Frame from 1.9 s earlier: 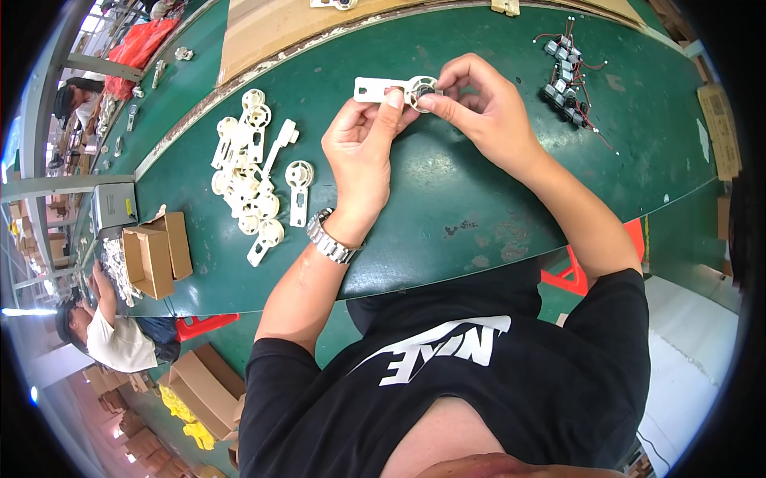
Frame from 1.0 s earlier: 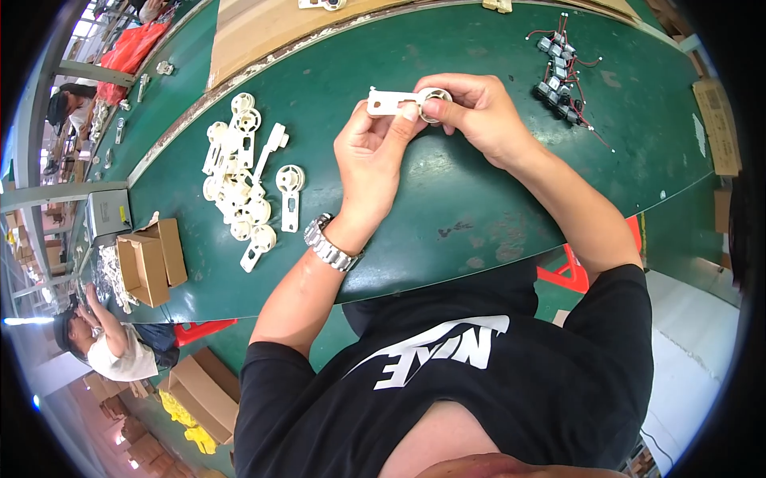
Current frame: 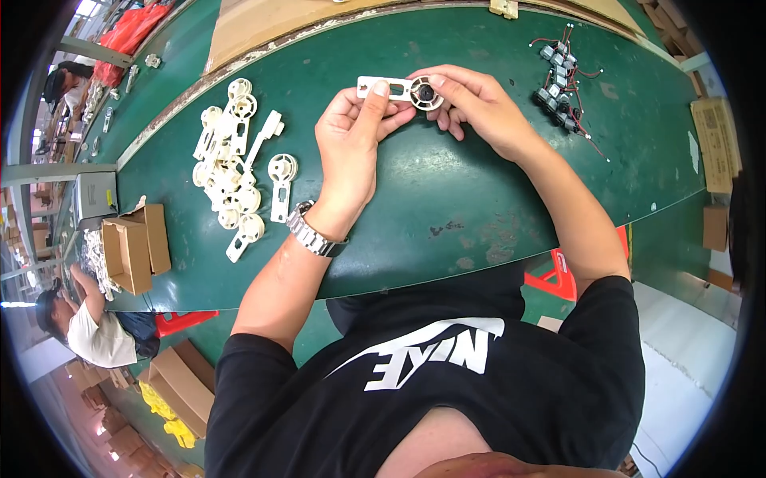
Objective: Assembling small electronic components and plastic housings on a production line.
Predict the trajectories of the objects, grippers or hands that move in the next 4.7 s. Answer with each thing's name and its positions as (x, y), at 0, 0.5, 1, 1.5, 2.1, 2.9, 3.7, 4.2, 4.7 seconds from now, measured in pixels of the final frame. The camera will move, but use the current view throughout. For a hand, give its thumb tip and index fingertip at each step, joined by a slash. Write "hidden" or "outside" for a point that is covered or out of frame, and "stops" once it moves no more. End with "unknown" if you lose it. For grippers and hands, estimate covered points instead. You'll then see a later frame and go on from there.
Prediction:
white plastic housing with motor: (401, 90) (414, 73) outside hidden hidden hidden hidden hidden hidden
white plastic housing: (263, 137) (263, 137) (264, 128) (266, 91) (404, 79) (400, 80) (407, 86) (412, 90) (419, 91)
small motor with wires: hidden hidden hidden hidden hidden (468, 69) (470, 71) (471, 85) (462, 80)
left hand: (380, 88)/(390, 94) (390, 89)/(372, 79) (267, 151)/(249, 153) (282, 114)/(250, 116) (409, 100)/(380, 85) (389, 86)/(385, 78) (390, 99)/(394, 77) (393, 103)/(398, 79) (402, 105)/(407, 81)
right hand: (428, 88)/(413, 89) (426, 83)/(420, 79) outside (573, 27)/(568, 21) (546, 46)/(562, 43) (468, 81)/(458, 57) (475, 85)/(467, 65) (478, 95)/(470, 77) (464, 91)/(460, 72)

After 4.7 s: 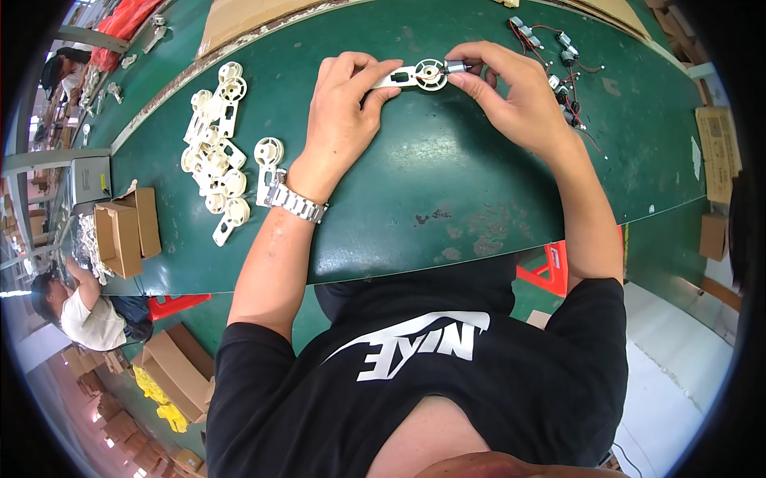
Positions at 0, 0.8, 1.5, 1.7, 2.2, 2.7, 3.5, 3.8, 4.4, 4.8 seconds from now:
white plastic housing: (412, 76) (419, 81) (426, 82) (428, 83) (428, 84) (427, 84) (423, 85) (428, 83) (440, 91) (434, 85)
small motor with wires: (456, 66) (438, 76) (450, 109) (451, 107) (450, 86) (445, 82) (445, 80) (446, 77) (457, 87) (451, 81)
left hand: (393, 90)/(399, 66) (403, 96)/(408, 72) (409, 100)/(414, 75) (409, 101)/(416, 74) (415, 105)/(422, 79) (414, 102)/(418, 75) (412, 102)/(414, 77) (412, 101)/(414, 78) (419, 105)/(426, 82) (412, 100)/(417, 75)
right hand: (457, 77)/(453, 58) (444, 80)/(444, 70) (431, 132)/(466, 103) (436, 122)/(456, 100) (447, 99)/(449, 82) (451, 90)/(447, 73) (456, 85)/(449, 73) (445, 80)/(450, 58) (450, 83)/(439, 79) (447, 78)/(435, 74)

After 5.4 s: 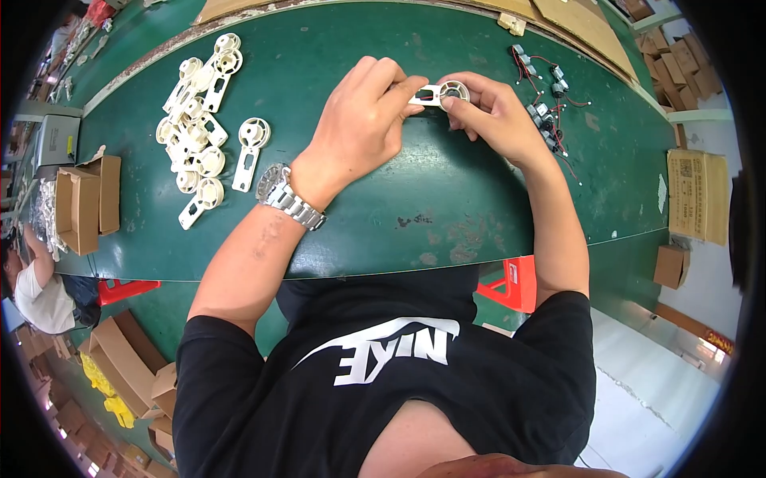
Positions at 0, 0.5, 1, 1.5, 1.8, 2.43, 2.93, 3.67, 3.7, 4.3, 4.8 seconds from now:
white plastic housing: (249, 152) (249, 152) (249, 152) (249, 152) (249, 152) (260, 136) (379, 73) (387, 74) stops
small motor with wires: hidden hidden hidden hidden hidden hidden (516, 43) (483, 58) (477, 59) (431, 90) (438, 78)
left hand: (410, 104)/(427, 83) (409, 104)/(429, 83) (412, 107)/(432, 84) (418, 108)/(437, 86) (415, 103)/(429, 76) (257, 146)/(242, 136) (368, 83)/(370, 66) (376, 87)/(383, 71) (376, 85)/(381, 70) (367, 68)/(375, 70) (370, 70)/(378, 74)
right hand: (447, 101)/(438, 93) (448, 98)/(434, 89) (455, 92)/(437, 90) (449, 91)/(438, 92) (449, 84)/(435, 87) outside (498, 53)/(513, 47) (479, 61)/(466, 49) (474, 63)/(462, 50) (428, 96)/(415, 77) (432, 89)/(420, 80)

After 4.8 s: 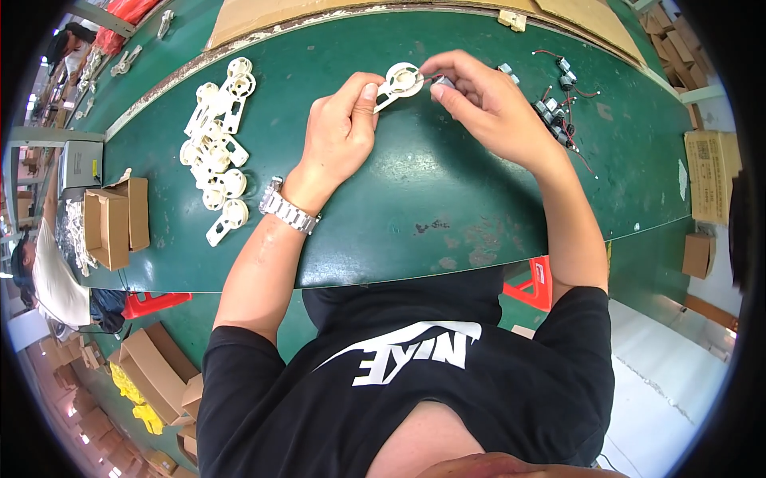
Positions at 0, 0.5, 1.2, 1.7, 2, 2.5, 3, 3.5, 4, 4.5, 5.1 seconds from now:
white plastic housing: (390, 90) (393, 96) (393, 95) (391, 96) (393, 101) (395, 100) (396, 102) (392, 103) (398, 103) (413, 117) (417, 89)
small motor with wires: (442, 85) (426, 94) (418, 90) (408, 93) (410, 99) (413, 99) (415, 98) (416, 96) (419, 90) (427, 107) (437, 81)
left hand: (376, 84)/(385, 87) (383, 94)/(391, 76) (384, 92)/(391, 77) (384, 94)/(387, 71) (389, 99)/(390, 72) (390, 99)/(392, 72) (393, 100)/(392, 72) (389, 98)/(390, 71) (392, 102)/(396, 72) (398, 115)/(404, 87) (404, 99)/(405, 79)
right hand: (437, 96)/(425, 88) (424, 106)/(425, 83) (426, 100)/(415, 81) (428, 111)/(405, 89) (418, 110)/(413, 90) (418, 111)/(414, 92) (421, 109)/(412, 91) (422, 108)/(413, 91) (416, 102)/(420, 75) (417, 112)/(405, 110) (424, 79)/(416, 81)

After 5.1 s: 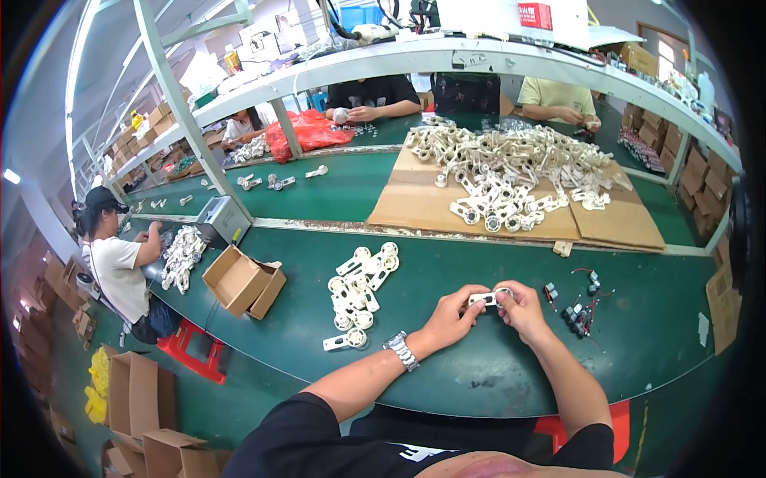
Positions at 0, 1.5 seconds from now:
left hand: (482, 303)/(485, 290) (467, 294)/(473, 290)
right hand: (496, 292)/(492, 293) (488, 307)/(482, 295)

